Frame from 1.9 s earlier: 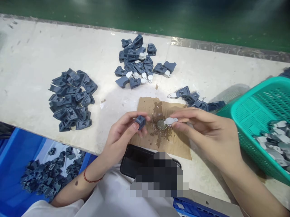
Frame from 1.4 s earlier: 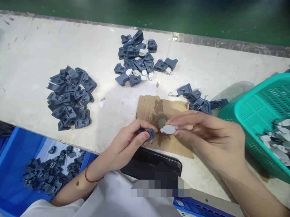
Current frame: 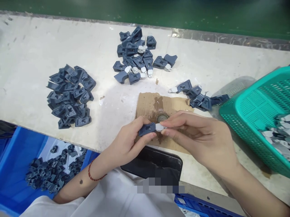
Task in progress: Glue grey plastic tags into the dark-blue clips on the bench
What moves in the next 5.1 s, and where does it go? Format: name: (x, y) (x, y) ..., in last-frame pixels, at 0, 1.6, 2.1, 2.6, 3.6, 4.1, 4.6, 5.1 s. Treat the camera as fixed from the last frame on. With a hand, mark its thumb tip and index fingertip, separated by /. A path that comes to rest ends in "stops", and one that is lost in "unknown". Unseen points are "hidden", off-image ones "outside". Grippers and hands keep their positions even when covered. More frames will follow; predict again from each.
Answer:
dark-blue plastic clip: (147, 129) (120, 98) (125, 92) (120, 89) stops
grey plastic tag: (159, 127) (127, 99) (128, 95) (130, 91) stops
dark-blue plastic clip: hidden hidden hidden (85, 98) (136, 118) (144, 122) (144, 120) (145, 125)
grey plastic tag: hidden hidden hidden hidden (169, 117) (164, 118) (162, 119) (170, 117)
left hand: (154, 133)/(151, 132) (135, 97)/(132, 103) (138, 93)/(130, 82) (95, 98)/(90, 88) (140, 123)/(138, 109) (148, 131)/(148, 117) (146, 125)/(149, 112) (150, 131)/(153, 120)

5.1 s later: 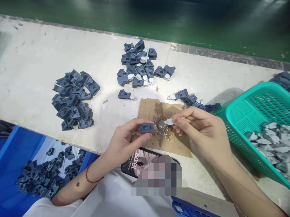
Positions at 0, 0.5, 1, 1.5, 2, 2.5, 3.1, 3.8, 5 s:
dark-blue plastic clip: (146, 128) (150, 132) (147, 130) (148, 130) (150, 134) (150, 131) (147, 133) (147, 137) (132, 78)
grey plastic tag: (169, 122) (164, 131) (168, 127) (165, 129) (162, 131) (161, 130) (157, 132) (158, 135) (141, 83)
left hand: (151, 134)/(154, 124) (154, 138)/(156, 128) (150, 134)/(145, 120) (149, 136)/(147, 129) (152, 141)/(151, 136) (155, 143)/(156, 129) (153, 137)/(153, 127) (154, 141)/(152, 132) (137, 85)/(134, 66)
right hand: (171, 118)/(173, 123) (165, 125)/(169, 131) (171, 122)/(171, 126) (165, 130)/(167, 126) (162, 129)/(164, 133) (162, 129)/(163, 133) (161, 133)/(157, 134) (160, 137)/(157, 137) (258, 129)/(249, 125)

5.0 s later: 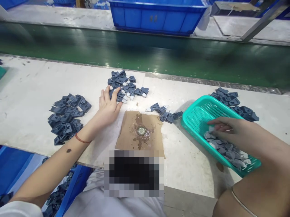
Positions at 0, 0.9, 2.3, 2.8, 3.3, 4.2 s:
grey plastic tag: hidden hidden hidden hidden (204, 127) (147, 123)
left hand: (121, 103)/(119, 89) (97, 119)/(94, 109) (82, 124)/(81, 120) (83, 124)/(82, 120) (82, 138)/(86, 126) (82, 135)/(86, 131)

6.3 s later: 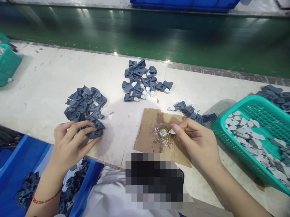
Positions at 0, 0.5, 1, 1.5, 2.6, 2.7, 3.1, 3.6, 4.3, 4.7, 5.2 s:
dark-blue plastic clip: (95, 134) (99, 136) (137, 137) (152, 140) (152, 142) (152, 142) (150, 142) (141, 132) (136, 105) stops
grey plastic tag: (172, 131) (165, 130) (162, 131) (169, 130) (159, 140) (159, 140) (158, 138) (148, 130) (143, 102) stops
grey plastic tag: hidden hidden hidden hidden hidden hidden hidden hidden (228, 123) (238, 120) (199, 127)
left hand: (97, 135)/(95, 131) (95, 139)/(98, 141) (138, 143)/(142, 130) (155, 143)/(158, 136) (156, 144)/(159, 139) (156, 144)/(159, 141) (154, 144)/(158, 142) (145, 134)/(151, 128) (113, 111)/(114, 104) (106, 125)/(106, 115) (103, 127)/(106, 122)
right hand: (172, 125)/(179, 137) (167, 128)/(172, 139) (165, 129)/(171, 140) (168, 123)/(174, 136) (159, 133)/(165, 147) (159, 133)/(166, 146) (158, 136)/(162, 147) (229, 118)/(227, 121) (228, 126)/(227, 126) (242, 118)/(246, 120) (202, 121)/(198, 125)

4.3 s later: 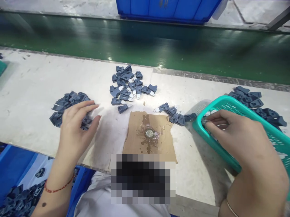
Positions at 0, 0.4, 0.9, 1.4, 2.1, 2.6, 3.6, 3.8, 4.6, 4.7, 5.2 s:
dark-blue plastic clip: hidden hidden hidden (87, 125) (88, 123) (128, 134) (135, 140) (135, 140) (135, 142) (135, 143) (135, 147)
grey plastic tag: (205, 122) (210, 118) (176, 126) (148, 132) (148, 132) (155, 129) (147, 139) (146, 140) (145, 141) (145, 141) (144, 144)
dark-blue plastic clip: hidden hidden (90, 114) (90, 114) (96, 115) stops
left hand: (99, 115)/(100, 108) (93, 130)/(94, 119) (91, 131)/(95, 127) (92, 129)/(91, 117) (93, 123)/(93, 123) (131, 136)/(130, 129) (137, 139)/(142, 138) (138, 138)/(142, 138) (141, 149)/(143, 135) (138, 148)/(140, 138) (143, 148)/(138, 152)
right hand: (205, 124)/(205, 124) (213, 116)/(216, 118) (177, 121)/(175, 125) (150, 133)/(150, 137) (150, 133)/(150, 137) (155, 125)/(156, 129) (149, 140)/(145, 137) (149, 140)/(144, 138) (145, 141)/(144, 140) (145, 143)/(142, 142) (146, 143)/(142, 145)

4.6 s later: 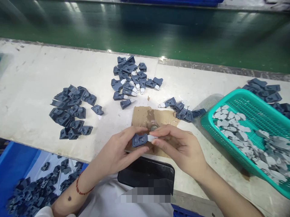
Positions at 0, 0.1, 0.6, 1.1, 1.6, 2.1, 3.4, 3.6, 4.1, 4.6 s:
dark-blue plastic clip: (140, 140) (140, 140) (140, 144) (134, 116) (125, 104) stops
grey plastic tag: (151, 139) (151, 139) (150, 142) (142, 109) (133, 101) stops
dark-blue plastic clip: (97, 110) (97, 110) (97, 110) (97, 110) (97, 110) (97, 113) (137, 133) (136, 133) (138, 131) (143, 139)
grey plastic tag: hidden hidden hidden hidden hidden (217, 114) (154, 128) (155, 128) (154, 128) (157, 133)
left hand: (146, 147)/(148, 132) (143, 146)/(145, 135) (150, 146)/(144, 151) (141, 121)/(143, 107) (108, 107)/(107, 94) (102, 115)/(102, 109) (140, 133)/(143, 129) (142, 135)/(143, 130) (143, 134)/(146, 126) (145, 138)/(153, 141)
right hand: (152, 139)/(150, 138) (151, 141)/(148, 140) (152, 141)/(148, 143) (218, 112)/(203, 117) (214, 119)/(211, 121) (218, 115)/(216, 115) (157, 129)/(157, 134) (158, 128)/(158, 133) stops

